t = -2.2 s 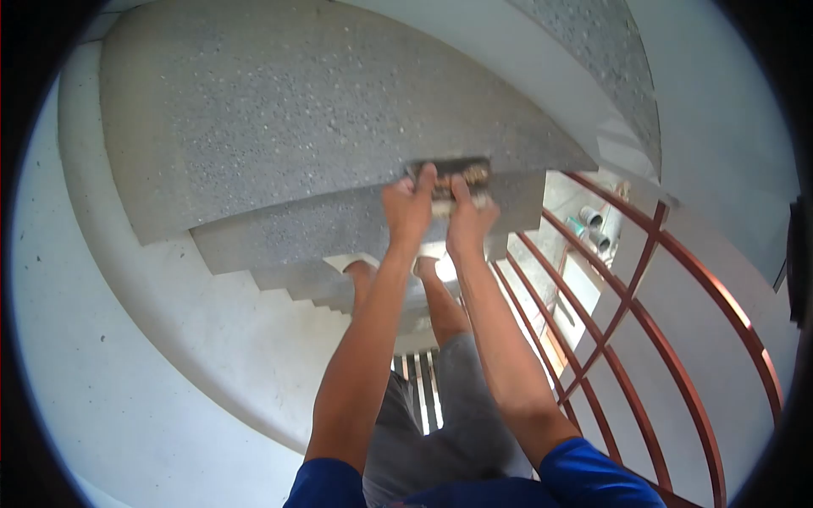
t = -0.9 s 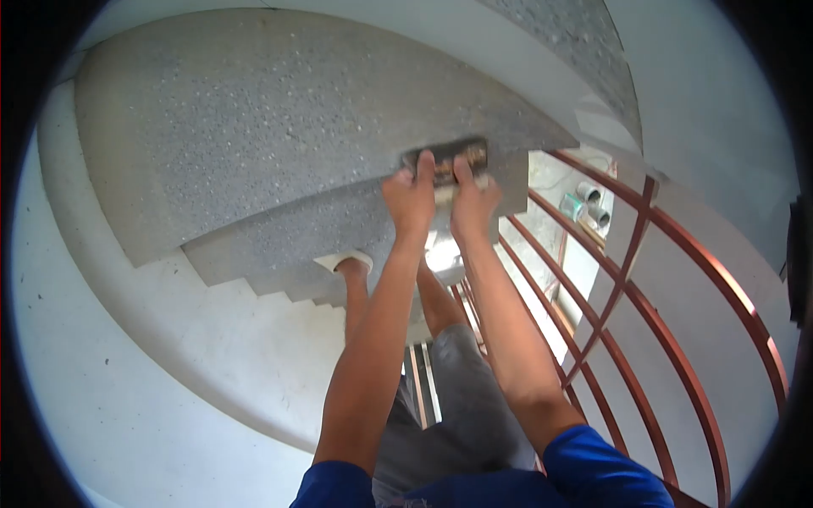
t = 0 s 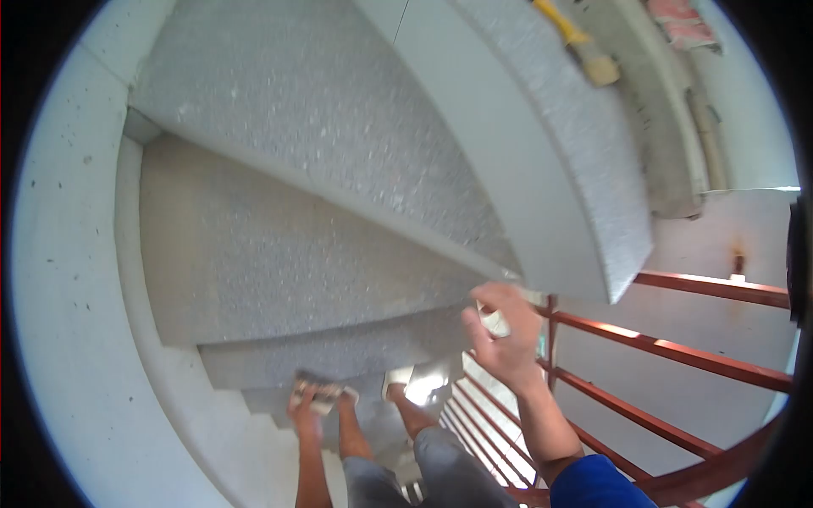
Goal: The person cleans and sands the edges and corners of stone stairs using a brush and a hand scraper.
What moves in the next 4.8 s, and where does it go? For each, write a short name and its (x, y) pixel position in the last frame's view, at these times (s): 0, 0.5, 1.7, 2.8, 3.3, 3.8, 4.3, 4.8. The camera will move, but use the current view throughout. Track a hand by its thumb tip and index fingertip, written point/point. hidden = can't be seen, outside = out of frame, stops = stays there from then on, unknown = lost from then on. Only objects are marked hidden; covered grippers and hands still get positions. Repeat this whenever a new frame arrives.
metal hand scraper with wooden grip: (318, 394) (290, 471) (314, 467) (313, 441) (337, 323) (412, 284) (430, 300) (350, 360)
yellow-handled paintbrush: (575, 38) (569, 35) (406, 274) (454, 319) (408, 358) (465, 380) (466, 358) (375, 262)
left hand: (313, 390)/(306, 383) (287, 472)/(282, 468) (309, 466)/(310, 464) (309, 441)/(311, 439) (333, 326)/(325, 325) (417, 294)/(414, 283) (423, 309)/(422, 301) (346, 368)/(351, 355)
right hand: (472, 311)/(480, 296) (574, 56)/(579, 53) (409, 285)/(415, 268) (439, 317)/(446, 310) (396, 360)/(401, 354) (452, 383)/(451, 387) (457, 363)/(461, 365) (393, 277)/(400, 256)

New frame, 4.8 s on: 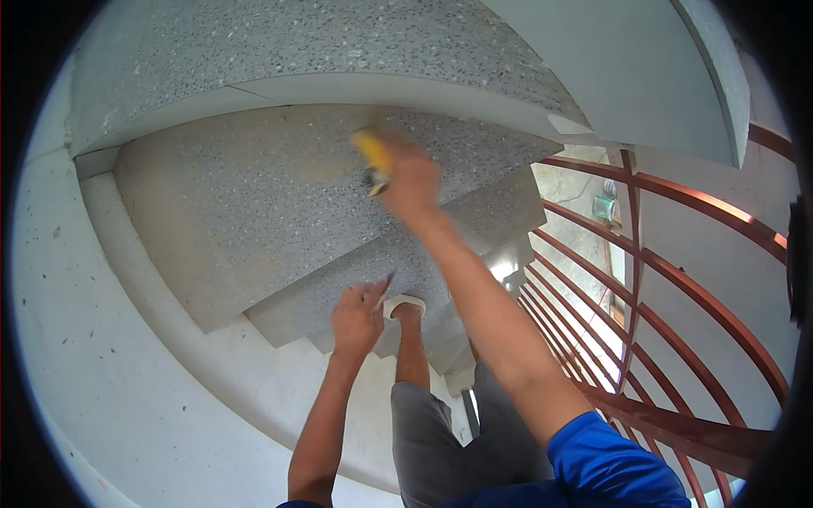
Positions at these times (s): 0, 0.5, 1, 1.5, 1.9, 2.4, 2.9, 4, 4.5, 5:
metal hand scraper with wooden grip: (384, 288) (460, 150) (415, 176) (371, 357) (382, 377) (363, 403) (360, 412) (261, 139) (226, 141) (214, 226)
yellow-handled paintbrush: (372, 155) (564, 212) (548, 192) (453, 135) (303, 234) (239, 195) (258, 188) (431, 180) stops
left hand: (382, 300)/(383, 281) (463, 171)/(469, 155) (408, 193)/(409, 170) (378, 364)/(366, 344) (387, 377)/(374, 361) (368, 405)/(357, 392) (365, 410)/(356, 399) (370, 375)/(368, 364) (421, 405)/(401, 399) (261, 329)/(262, 293)
right hand: (404, 166)/(404, 136) (551, 213)/(544, 215) (539, 198)/(551, 171) (427, 169)/(436, 138) (301, 248)/(292, 217) (251, 208)/(240, 186) (240, 217)/(237, 201) (284, 144)/(282, 136) (227, 137)/(228, 132) (229, 243)/(231, 233)

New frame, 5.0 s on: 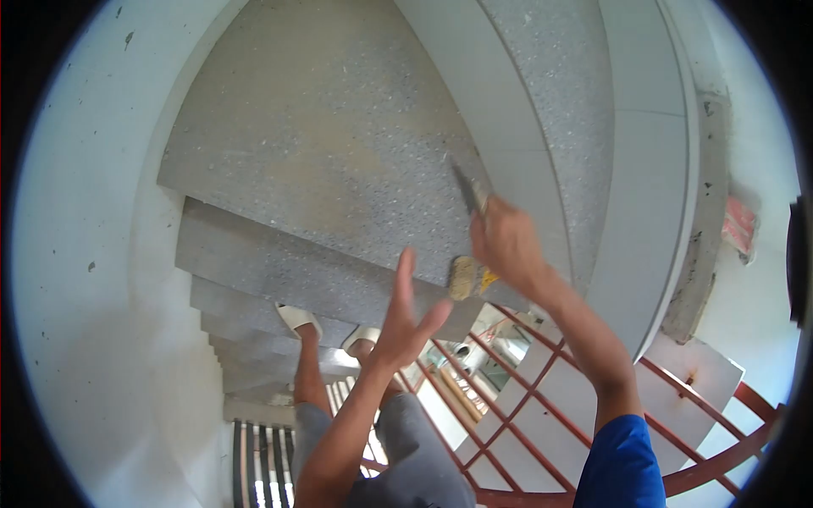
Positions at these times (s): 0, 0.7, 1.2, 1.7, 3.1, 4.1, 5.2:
metal hand scraper with wooden grip: (470, 190) (527, 143) (468, 134) (403, 251) (262, 166) (422, 205) (574, 218)
left hand: (438, 302)/(412, 262) (528, 139)/(518, 122) (490, 133)/(478, 125) (377, 265)/(407, 236) unknown
right hand: (477, 220)/(481, 216) (575, 135)/(590, 120) (575, 137)/(590, 122) (406, 298)/(414, 236) (297, 177)/(301, 171) (449, 213)/(452, 217) (476, 270)/(472, 276)

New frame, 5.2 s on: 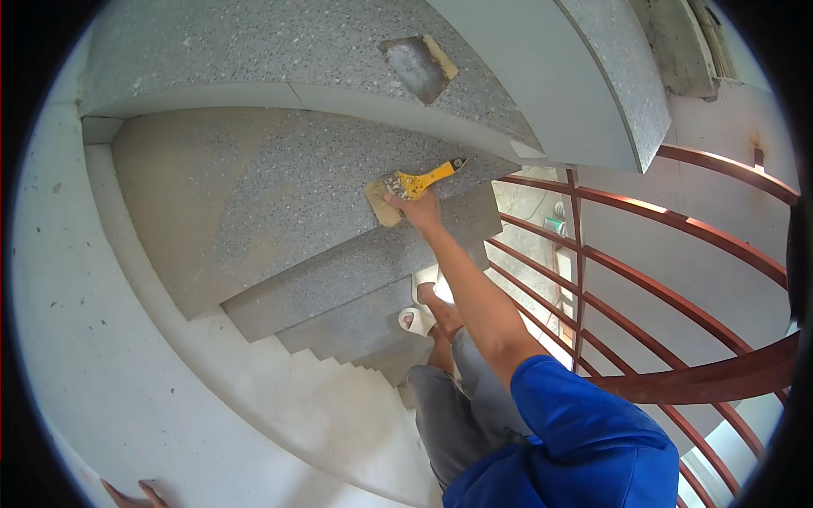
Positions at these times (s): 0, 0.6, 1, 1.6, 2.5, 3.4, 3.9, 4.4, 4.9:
metal hand scraper with wooden grip: (418, 67) (418, 67) (418, 67) (418, 67) (412, 65) (454, 138) (451, 170) (440, 177) (610, 107)
yellow-handled paintbrush: (409, 188) (489, 175) (359, 171) (368, 188) (319, 191) stops
left hand: (140, 477)/(104, 482) (140, 478)/(104, 483) (140, 478)/(104, 483) (139, 476)/(103, 482) (139, 474)/(102, 477) (135, 460)/(100, 464) (139, 473)/(104, 479) (135, 477)/(104, 482) (135, 485)/(105, 488)
right hand: (396, 191)/(409, 193) (474, 161)/(475, 162) (367, 169)/(359, 155) (372, 205)/(373, 183) (411, 77)/(437, 66) (472, 158)/(458, 146) (463, 189)/(456, 173) (458, 189)/(465, 177) (628, 133)/(635, 123)

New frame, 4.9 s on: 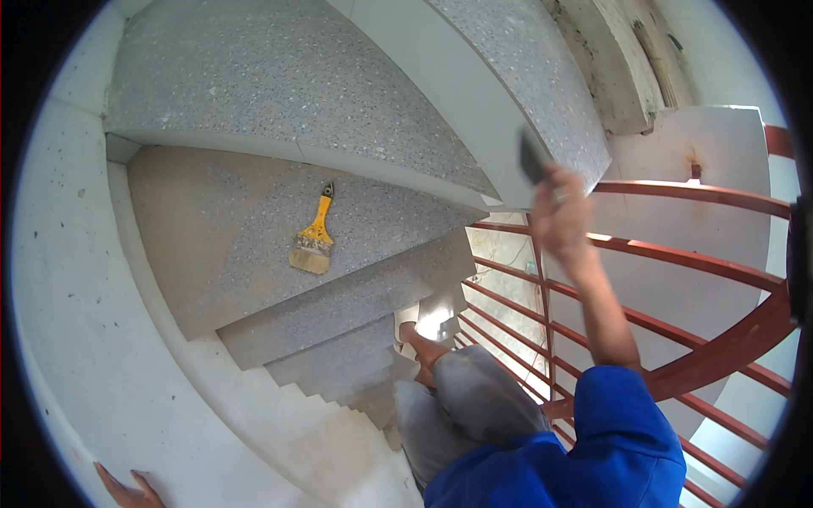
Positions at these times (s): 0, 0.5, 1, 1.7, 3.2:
metal hand scraper with wooden grip: (535, 161) (466, 212) (459, 192) (453, 191) (580, 135)
right hand: (544, 180)/(549, 171) (479, 210)/(475, 206) (476, 192)/(467, 195) (478, 185)/(467, 188) (313, 243)/(310, 223)

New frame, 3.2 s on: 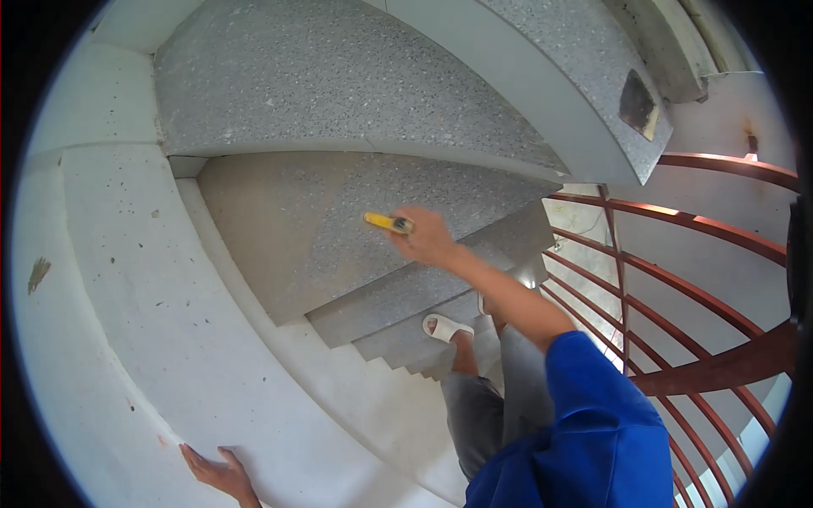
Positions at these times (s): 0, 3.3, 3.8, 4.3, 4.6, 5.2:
yellow-handled paintbrush: (385, 222) hidden (563, 241) (529, 150) (494, 215) (317, 310)

